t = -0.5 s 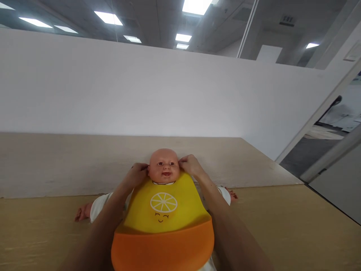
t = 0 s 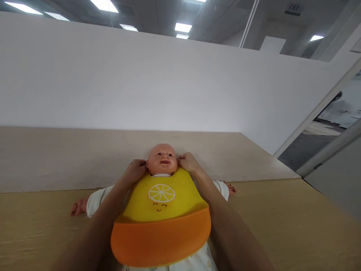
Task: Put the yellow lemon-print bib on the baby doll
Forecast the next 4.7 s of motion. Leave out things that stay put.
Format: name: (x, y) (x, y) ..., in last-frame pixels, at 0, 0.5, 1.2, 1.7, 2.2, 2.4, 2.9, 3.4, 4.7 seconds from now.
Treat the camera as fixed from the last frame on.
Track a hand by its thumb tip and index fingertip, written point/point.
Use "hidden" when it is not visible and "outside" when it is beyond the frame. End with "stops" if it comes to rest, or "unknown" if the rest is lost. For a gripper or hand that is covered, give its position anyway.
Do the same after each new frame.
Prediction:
yellow lemon-print bib with orange pocket: (161, 213) (162, 208) (163, 193) (162, 202) stops
left hand: (147, 169)/(151, 172) (146, 170)/(149, 171) (142, 173)/(143, 174) (104, 247)/(110, 221) (120, 246)/(122, 216) (123, 224)/(130, 204) outside outside/(116, 263) outside/(118, 260)
right hand: (178, 164)/(177, 167) (180, 168)/(177, 164) (188, 176)/(185, 170) (222, 224)/(211, 211) (220, 260)/(214, 232) (222, 259)/(213, 236) outside outside/(199, 255) outside/(199, 248)

